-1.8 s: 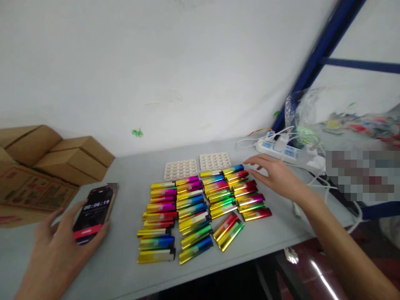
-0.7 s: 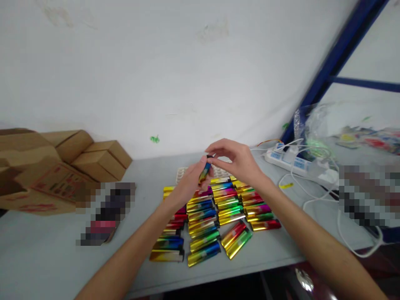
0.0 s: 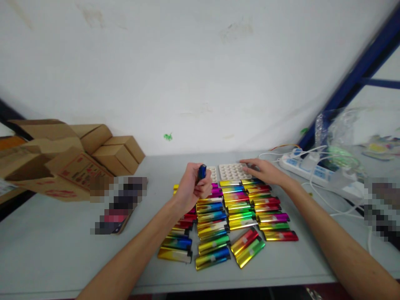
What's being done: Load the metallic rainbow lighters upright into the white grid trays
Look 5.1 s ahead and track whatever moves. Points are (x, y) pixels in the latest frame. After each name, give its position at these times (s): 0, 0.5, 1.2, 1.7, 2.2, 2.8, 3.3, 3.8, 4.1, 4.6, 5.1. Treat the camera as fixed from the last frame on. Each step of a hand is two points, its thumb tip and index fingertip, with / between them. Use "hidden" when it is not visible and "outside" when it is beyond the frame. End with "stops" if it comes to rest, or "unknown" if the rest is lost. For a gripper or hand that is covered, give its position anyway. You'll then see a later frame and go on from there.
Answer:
blue and gold lighter: (202, 175) (204, 170) (245, 156) stops
blue and gold lighter: (252, 181) (252, 181) (252, 181) (252, 181) (252, 181) (254, 173) (256, 164) (212, 168) (210, 171) (217, 169) (244, 157)
left hand: (205, 165)/(199, 183) (204, 156)/(210, 177) (252, 154)/(243, 152) (249, 161)/(246, 156) (257, 167)/(255, 165) unknown
right hand: (244, 169)/(239, 163) (250, 177)/(242, 163) (251, 178)/(245, 156) (250, 178)/(244, 157) (250, 177)/(244, 156) (251, 170)/(245, 155) (252, 165)/(245, 156) (251, 167)/(245, 158) (251, 168)/(245, 159) (249, 177)/(244, 159) (246, 181)/(243, 154)

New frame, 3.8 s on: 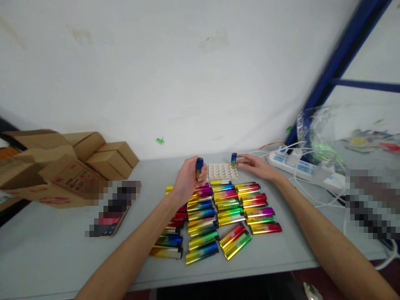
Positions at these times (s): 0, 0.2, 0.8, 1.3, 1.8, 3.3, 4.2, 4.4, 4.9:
blue and gold lighter: (199, 168) (198, 171) (205, 169) (231, 157) (233, 159) stops
red and gold lighter: (246, 185) (246, 185) (246, 185) (246, 185) (246, 185) (246, 185) (249, 184) (243, 175) (224, 173)
left hand: (200, 157)/(203, 172) (199, 162)/(199, 175) (206, 159)/(214, 165) (236, 159)/(233, 156) (238, 161)/(234, 162) (163, 189)/(157, 177) (249, 186)/(247, 188) (249, 180)/(245, 175) (237, 170)/(234, 181)
right hand: (240, 166)/(234, 158) (240, 167)/(234, 159) (238, 176)/(233, 159) (236, 180)/(233, 154) stops

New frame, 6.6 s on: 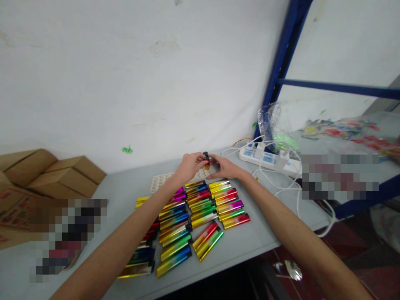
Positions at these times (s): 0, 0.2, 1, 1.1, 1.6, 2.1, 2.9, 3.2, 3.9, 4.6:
silver and gold lighter: (219, 184) (219, 184) (218, 181) (216, 177) (196, 182) (177, 185) (180, 180) (191, 171) (207, 165) (207, 166)
left hand: (209, 163)/(209, 162) (209, 163)/(204, 161) (220, 182)/(223, 182) (218, 180)/(221, 178) (198, 185)/(200, 179) (181, 171)/(185, 188) (181, 169)/(192, 178) (194, 165)/(197, 165) (209, 166)/(209, 166) (213, 166)/(208, 168)

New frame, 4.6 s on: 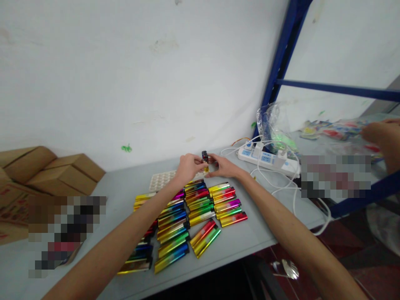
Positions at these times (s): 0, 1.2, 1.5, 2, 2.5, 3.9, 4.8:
silver and gold lighter: (219, 187) (204, 171) (189, 178) (192, 183) (192, 174) (208, 167) (206, 166)
left hand: (211, 165)/(206, 167) (211, 174)/(210, 171) (190, 164)/(195, 182) (195, 172)/(197, 186) (196, 168)/(203, 168) (213, 168)/(207, 165) (231, 192)/(229, 192)

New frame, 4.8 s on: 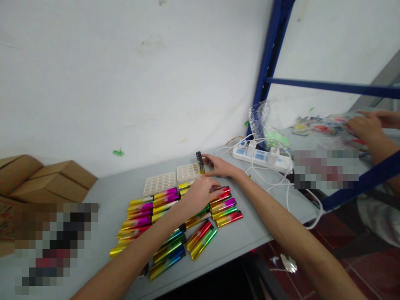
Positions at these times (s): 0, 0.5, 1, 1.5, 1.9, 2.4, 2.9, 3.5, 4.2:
red and gold lighter: (219, 191) (208, 173) (172, 185) (171, 184) (167, 177) (172, 178) (183, 163) (193, 162) (194, 161)
left hand: (226, 191)/(224, 191) (217, 176)/(216, 174) (171, 172)/(174, 188) (172, 175)/(174, 187) (164, 165)/(174, 175) (171, 168)/(177, 178) (182, 157)/(186, 159) (197, 158)/(195, 157) (211, 182)/(212, 182)

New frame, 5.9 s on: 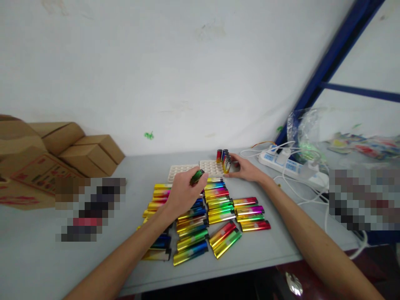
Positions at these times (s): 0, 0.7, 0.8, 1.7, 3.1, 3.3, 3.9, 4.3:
green and gold lighter: (196, 177) (195, 179) (196, 178) (220, 156) stops
red and gold lighter: (246, 201) (246, 201) (246, 201) (246, 201) (246, 201) (248, 201) (228, 167) (195, 173)
left hand: (206, 174)/(198, 185) (204, 176)/(196, 188) (207, 176)/(198, 187) (221, 155)/(219, 153) (248, 189)/(247, 193) (256, 200)/(250, 197) (237, 168)/(236, 165) (204, 168)/(197, 183)

